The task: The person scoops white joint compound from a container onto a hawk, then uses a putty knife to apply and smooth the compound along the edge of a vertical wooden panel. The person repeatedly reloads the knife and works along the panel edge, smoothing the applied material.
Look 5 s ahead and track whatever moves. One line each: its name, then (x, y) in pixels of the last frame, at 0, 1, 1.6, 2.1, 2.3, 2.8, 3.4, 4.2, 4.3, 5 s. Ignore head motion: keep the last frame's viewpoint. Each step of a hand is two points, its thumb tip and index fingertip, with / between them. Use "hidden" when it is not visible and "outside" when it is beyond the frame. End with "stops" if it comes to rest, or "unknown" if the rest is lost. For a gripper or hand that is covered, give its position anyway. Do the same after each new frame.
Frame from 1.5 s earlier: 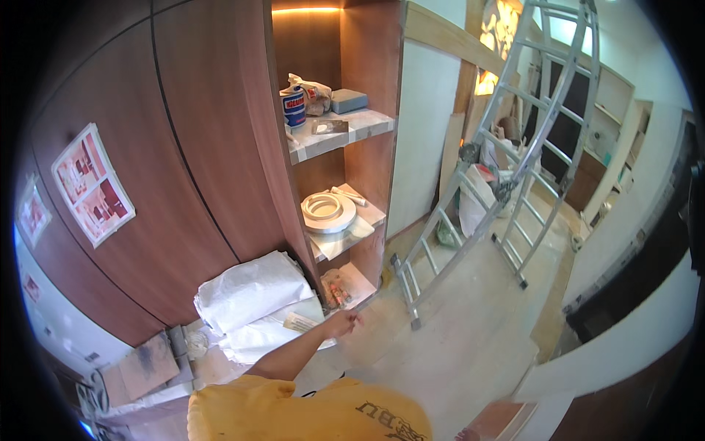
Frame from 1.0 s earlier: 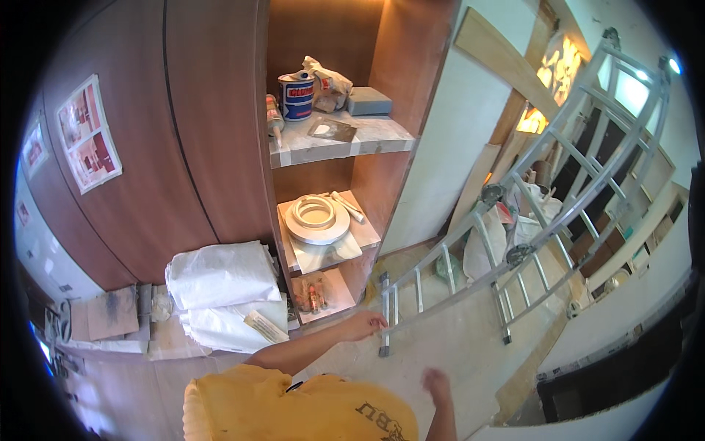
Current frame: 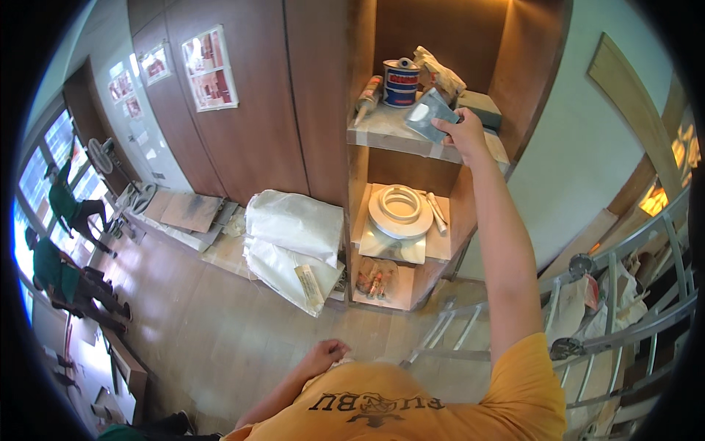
steel scraper plate with white putty blob: (431, 116) (432, 277) (374, 299) (390, 339) (383, 372) outside outside outside outside hidden
plain steel scraper blade: hidden (450, 342) (426, 326) (453, 314) (427, 368) (351, 407) outside outside outside outside
left hand: (345, 351)/(348, 350) (416, 291)/(421, 277) (351, 286)/(370, 288) (379, 342)/(378, 322) (375, 377)/(378, 359) outside/(318, 440) outside outside unknown
right hand: (434, 123)/(448, 118) (474, 338)/(466, 327) (448, 310)/(432, 299) (474, 316)/(468, 288) (433, 386)/(430, 369) (378, 405)/(354, 412) outside/(260, 430) outside outside outside

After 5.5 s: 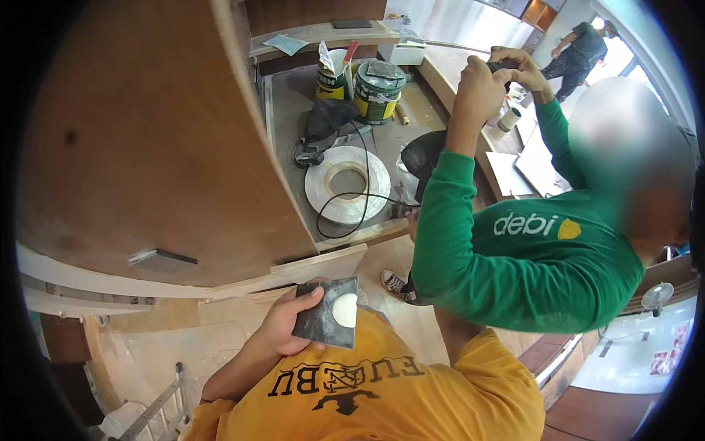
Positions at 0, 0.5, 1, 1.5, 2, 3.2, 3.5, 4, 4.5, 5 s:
steel scraper plate with white putty blob: (327, 312) (346, 292) (345, 303) (343, 300) (344, 297) (370, 247) (360, 266) (351, 297) (341, 334) (351, 406)
plain steel scraper blade: hidden hidden hidden (405, 188) (412, 173) (407, 244) (405, 245) (409, 220) (415, 319) outside
left hand: (320, 287)/(338, 279) (337, 270)/(354, 255) (331, 284)/(350, 274) (332, 281)/(348, 274) (334, 278)/(351, 272) (359, 228)/(371, 218) (354, 246)/(368, 236) (343, 271)/(354, 271) (347, 310)/(358, 317) (372, 398)/(374, 409)
right hand: (411, 224)/(416, 216) (414, 180)/(418, 169) (410, 186)/(414, 176) (403, 186)/(407, 176) (409, 174)/(413, 169) (423, 279)/(412, 255) (415, 275)/(401, 256) (420, 236)/(412, 215) (436, 333)/(428, 309) outside

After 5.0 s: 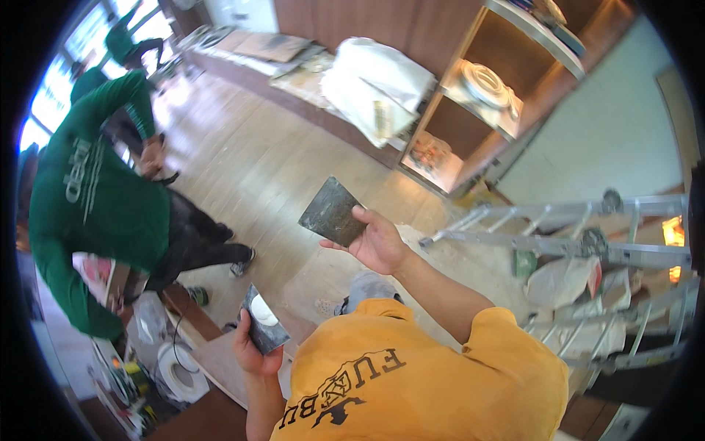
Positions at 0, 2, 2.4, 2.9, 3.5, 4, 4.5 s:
steel scraper plate with white putty blob: (263, 321) (603, 135) (605, 136) (613, 118) (630, 98) (623, 112) hidden
plain steel scraper blade: (334, 212) (619, 145) (620, 144) (624, 126) (641, 104) (633, 119) hidden
left hand: (239, 312)/(253, 298) (604, 122)/(606, 131) (605, 125)/(606, 131) (612, 108)/(611, 113) (632, 90)/(630, 95) (623, 105)/(622, 110) unknown

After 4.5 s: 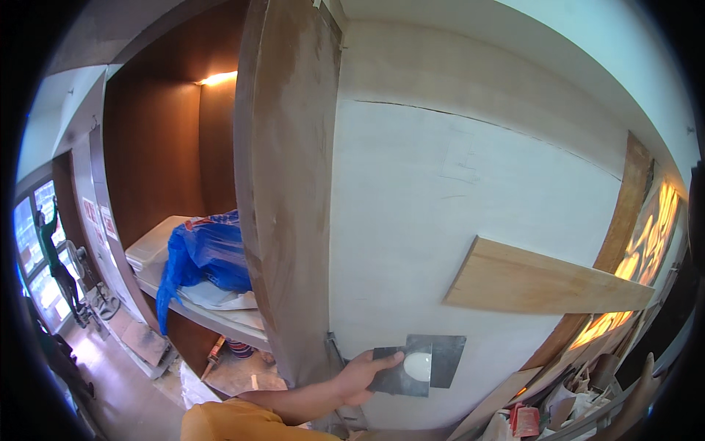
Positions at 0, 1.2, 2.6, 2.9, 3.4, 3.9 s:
steel scraper plate with white putty blob: (401, 370) (390, 323) (354, 286) (356, 288) (346, 275) (353, 275)
plain steel scraper blade: (443, 356) (424, 303) (440, 267) (429, 267) (428, 210) (359, 32)
left hand: (400, 353)/(406, 357) (379, 304)/(390, 311) (338, 268)/(348, 270) (346, 264)/(356, 268) (335, 255)/(342, 257) (341, 264)/(348, 263)
right hand: (655, 352)/(663, 352) (485, 320)/(466, 299) (450, 298)/(433, 257) (444, 301)/(423, 276) (450, 232)/(425, 201) (357, 22)/(364, 15)

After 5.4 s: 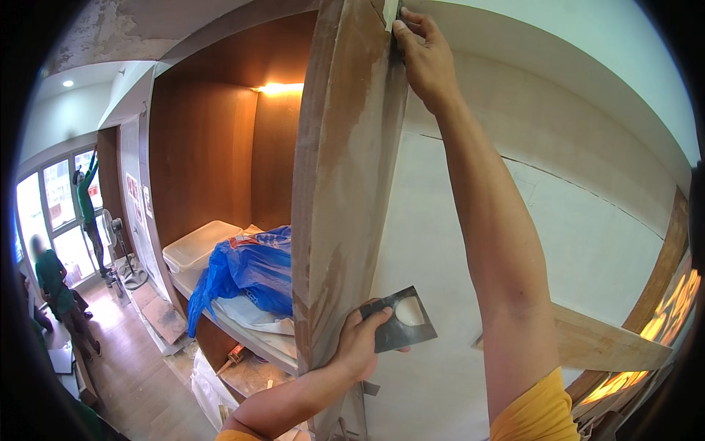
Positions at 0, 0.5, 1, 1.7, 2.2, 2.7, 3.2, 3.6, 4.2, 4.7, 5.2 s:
plain steel scraper blade: (399, 33) (404, 37) (445, 283) (458, 297) (459, 291) (434, 65) (405, 50) (405, 51) (436, 62) (417, 38) (436, 25)
left hand: (388, 308)/(395, 307) (390, 308)/(397, 307) (379, 298)/(389, 293) (387, 310)/(398, 304) (385, 307)/(395, 301) (383, 306)/(390, 304) (383, 306)/(391, 303) (386, 308)/(394, 304) (381, 303)/(390, 301) stops
right hand: (399, 25)/(405, 17) (405, 32)/(408, 21) (458, 319)/(437, 278) (482, 325)/(454, 306) (484, 313)/(453, 301) (437, 49)/(440, 39) (408, 31)/(411, 27) (408, 34)/(406, 31) (435, 52)/(436, 60) (421, 32)/(409, 36) (444, 15)/(440, 25)

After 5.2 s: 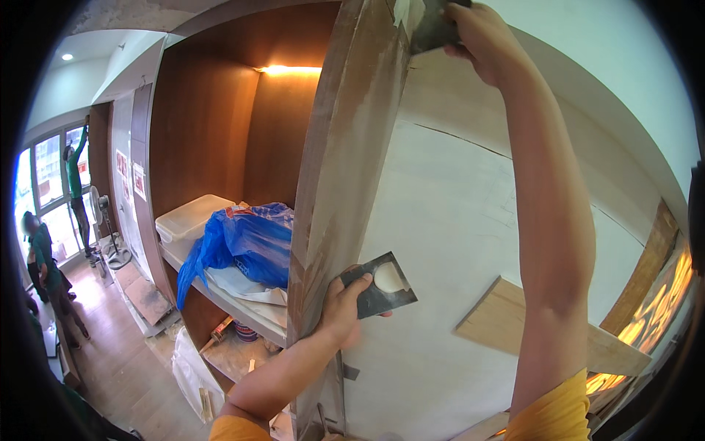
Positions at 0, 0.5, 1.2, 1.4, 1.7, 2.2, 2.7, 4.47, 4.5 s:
steel scraper plate with white putty blob: (378, 287) (407, 270) (405, 252) (400, 253) (397, 251) (381, 243) (377, 242) (381, 228) (383, 230)
plain steel scraper blade: (436, 25) (466, 275) (498, 243) (481, 253) (466, 248) (464, 190) (428, 69) (439, 233) (440, 229)
left hand: (368, 274)/(375, 273) (390, 258)/(400, 257) (396, 230)/(410, 234) (397, 229)/(408, 233) (394, 226)/(402, 226) (368, 220)/(378, 220) (356, 221)/(372, 220) (368, 209)/(383, 210) (369, 210)/(383, 211)
right hand: (445, 18)/(441, 26) (466, 300)/(467, 279) (508, 264)/(492, 257) (494, 269)/(473, 269) (489, 258)/(460, 262) (500, 200)/(471, 177) (424, 77)/(428, 65) (462, 270)/(442, 230) (461, 265)/(440, 227)

